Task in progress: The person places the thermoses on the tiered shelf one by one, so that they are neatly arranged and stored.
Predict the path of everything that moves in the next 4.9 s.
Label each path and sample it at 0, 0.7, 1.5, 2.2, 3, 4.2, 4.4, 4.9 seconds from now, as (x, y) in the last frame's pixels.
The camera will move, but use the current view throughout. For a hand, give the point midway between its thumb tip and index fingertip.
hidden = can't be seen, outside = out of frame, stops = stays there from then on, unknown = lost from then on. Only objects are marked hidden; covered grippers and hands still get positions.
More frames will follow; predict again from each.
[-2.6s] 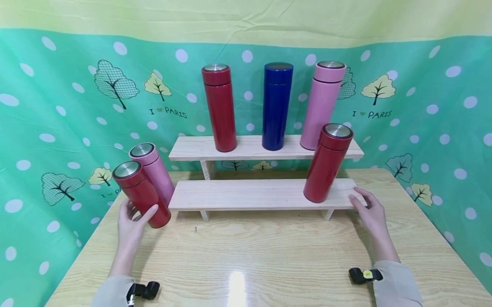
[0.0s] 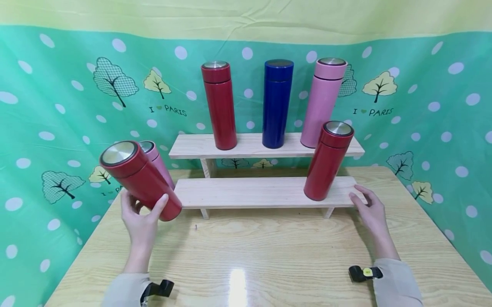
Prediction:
red thermos: (141, 181) (178, 174) (214, 168) (249, 159) (273, 155) (283, 160) stops
left hand: (146, 189) (181, 183) (215, 176) (248, 166) (271, 160) (280, 165) stops

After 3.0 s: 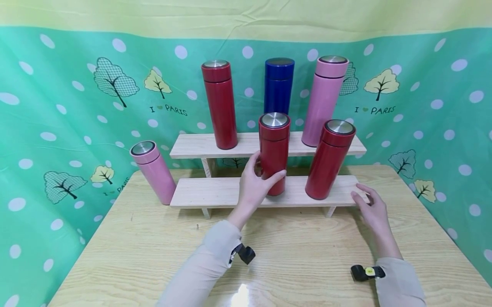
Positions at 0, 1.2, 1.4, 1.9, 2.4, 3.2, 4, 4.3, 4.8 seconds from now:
red thermos: (274, 154) (284, 159) stops
left hand: (272, 159) (281, 164) (280, 165) (278, 166) (262, 162) (223, 172) (185, 181) (173, 184) (155, 185)

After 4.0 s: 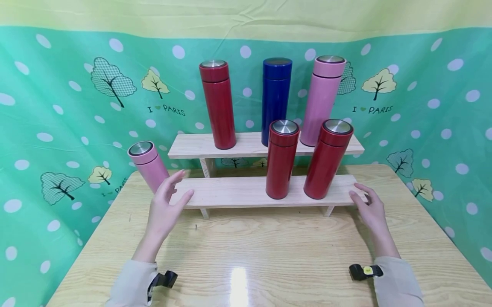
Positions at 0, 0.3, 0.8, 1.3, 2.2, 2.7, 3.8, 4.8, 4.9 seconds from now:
pink thermos: (151, 171) (151, 171) (151, 171) (151, 171) (152, 172) (152, 172) (149, 172) (125, 166) (125, 166)
left hand: (183, 181) (171, 184) (153, 185) (142, 184) (138, 176) (146, 176) (146, 176) (130, 174) (131, 174)

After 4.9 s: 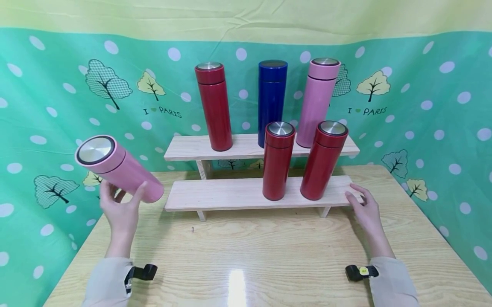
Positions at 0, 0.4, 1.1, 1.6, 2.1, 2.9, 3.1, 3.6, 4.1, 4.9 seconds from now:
pink thermos: (120, 169) (131, 170) (170, 166) (191, 164) (206, 162) (218, 162) stops
left hand: (126, 177) (137, 179) (172, 175) (192, 173) (204, 170) (216, 169) stops

